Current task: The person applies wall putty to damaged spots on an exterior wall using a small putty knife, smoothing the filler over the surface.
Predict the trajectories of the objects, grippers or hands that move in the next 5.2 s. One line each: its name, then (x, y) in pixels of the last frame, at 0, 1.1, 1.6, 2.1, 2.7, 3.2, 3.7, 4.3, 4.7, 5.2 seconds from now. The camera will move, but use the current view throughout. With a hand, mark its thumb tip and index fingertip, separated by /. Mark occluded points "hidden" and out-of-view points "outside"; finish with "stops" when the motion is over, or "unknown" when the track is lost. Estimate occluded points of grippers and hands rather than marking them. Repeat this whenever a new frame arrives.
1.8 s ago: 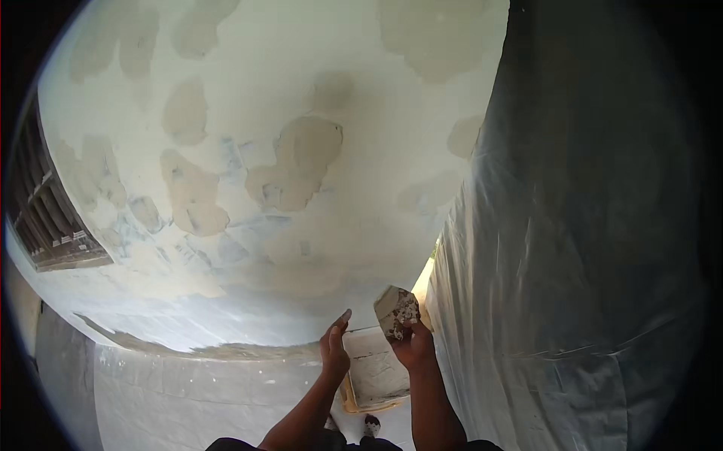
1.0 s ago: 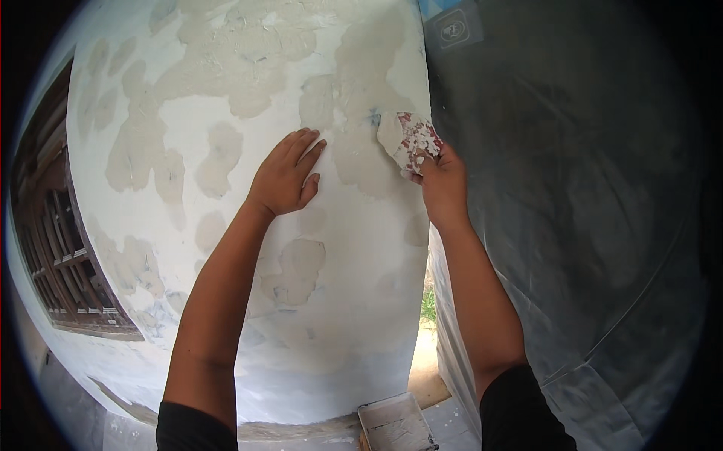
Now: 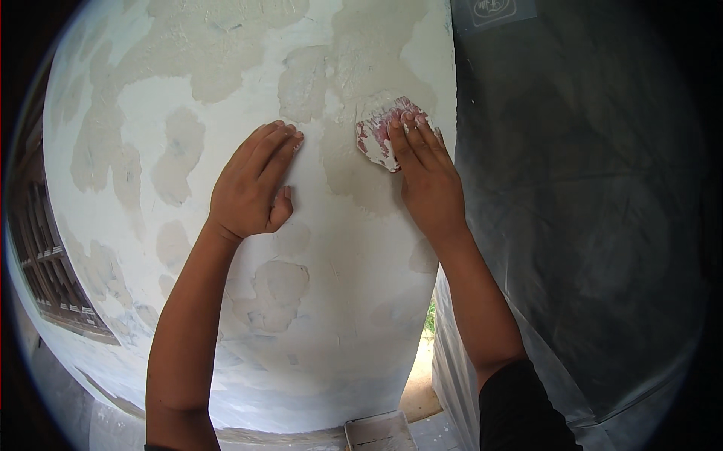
putty-covered red scraper: (389, 133) (399, 128) (391, 135) (411, 146) (395, 131) (416, 148) (413, 141) (426, 156) stops
right hand: (407, 159)/(393, 122) (423, 155)/(408, 120) (413, 157)/(399, 126) (436, 164)/(419, 135) (423, 148)/(400, 120) (441, 166)/(424, 141) (436, 156)/(421, 131) (447, 170)/(438, 148) (446, 173)/(432, 148) (449, 174)/(440, 149)

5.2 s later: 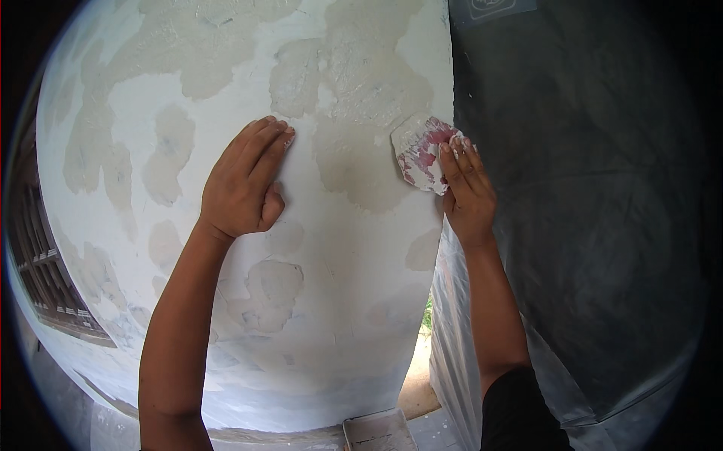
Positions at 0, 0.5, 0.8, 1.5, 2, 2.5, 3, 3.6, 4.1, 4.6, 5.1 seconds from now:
putty-covered red scraper: (425, 153) (415, 143) (426, 155) (423, 162) (422, 152) (442, 173) (424, 155) (437, 179) (386, 122) (388, 108) (406, 127)
right hand: (448, 170)/(440, 145) (440, 161)/(429, 136) (450, 174)/(441, 148) (446, 175)/(436, 152) (450, 168)/(441, 143) (465, 188)/(457, 166) (447, 171)/(439, 147) (457, 202)/(453, 175) (413, 137)/(401, 110) (423, 123)/(409, 96) (438, 142)/(429, 116)

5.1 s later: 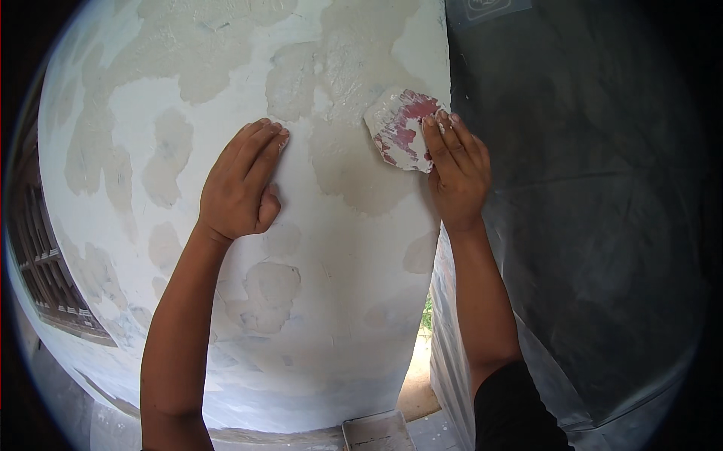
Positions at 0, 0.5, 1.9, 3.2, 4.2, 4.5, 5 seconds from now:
putty-covered red scraper: (403, 130) (415, 129) (430, 176) outside outside outside outside
left hand: (264, 189)/(281, 136) (265, 188)/(281, 135) (262, 190)/(282, 137) outside outside stops
right hand: (435, 145)/(426, 119) (444, 146)/(437, 119) (445, 201)/(445, 174) outside outside outside outside

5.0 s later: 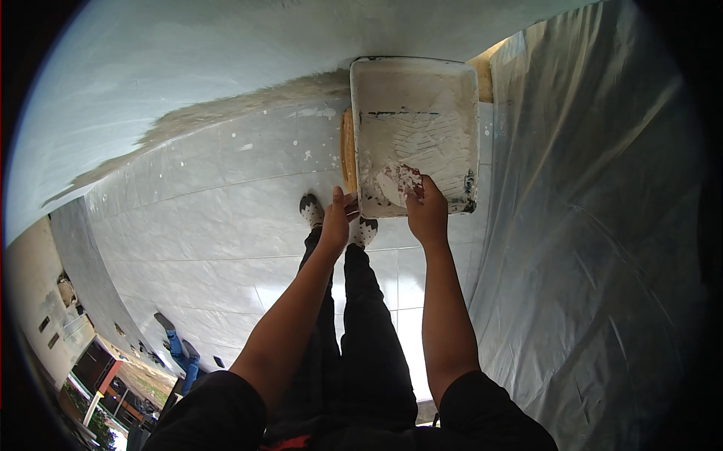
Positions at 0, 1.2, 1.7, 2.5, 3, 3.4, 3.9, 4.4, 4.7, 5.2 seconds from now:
putty-covered red scraper: (399, 184) (383, 179) (385, 175) (395, 167) (399, 179) (428, 185) (614, 170) hidden hidden hidden
left hand: (333, 186)/(357, 195) (331, 179)/(354, 190) (333, 177)/(356, 189) (333, 176)/(356, 189) (335, 178)/(358, 188) (331, 180)/(351, 175) (32, 181)/outside unknown
right hand: (407, 192)/(410, 182) (390, 187)/(394, 179) (389, 185)/(392, 177) (399, 176)/(399, 173) (404, 185)/(398, 172) (441, 202)/(435, 174) (602, 247)/(622, 162) unknown

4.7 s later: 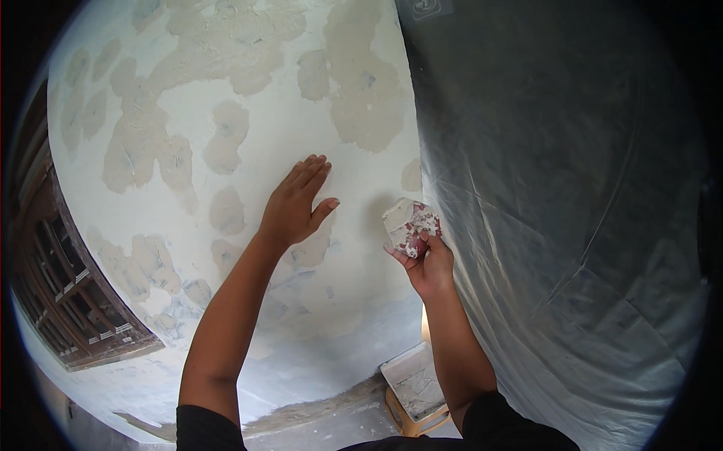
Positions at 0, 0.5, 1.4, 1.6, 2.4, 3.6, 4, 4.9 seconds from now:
putty-covered red scraper: (411, 227) (379, 175) (350, 175) (358, 191) (357, 173) (359, 171) (364, 187) (362, 179)
left hand: (332, 197)/(326, 168) (299, 159)/(308, 138) (287, 165)/(304, 140) unknown
right hand: (421, 234)/(414, 222) (384, 186)/(377, 172) (358, 187)/(344, 168) (365, 203)/(351, 185) (365, 185)/(353, 171) (371, 188)/(358, 163) (377, 199)/(363, 175) (378, 192)/(365, 166)

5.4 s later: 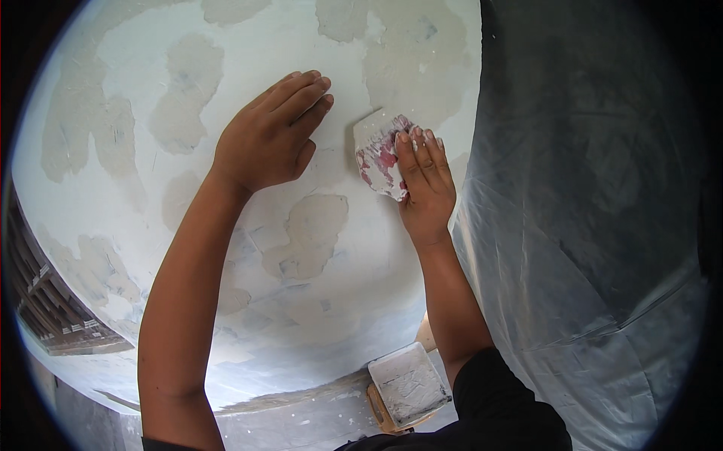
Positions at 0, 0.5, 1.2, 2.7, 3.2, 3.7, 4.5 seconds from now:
putty-covered red scraper: (385, 152) (393, 158) (390, 198) (416, 183) (408, 208) (422, 190) (443, 163)
right hand: (405, 171)/(393, 139) (410, 177)/(398, 149) (408, 200)/(399, 176) (427, 200)/(429, 166) (426, 228)/(425, 189) (435, 204)/(439, 173) (454, 183)/(451, 150)

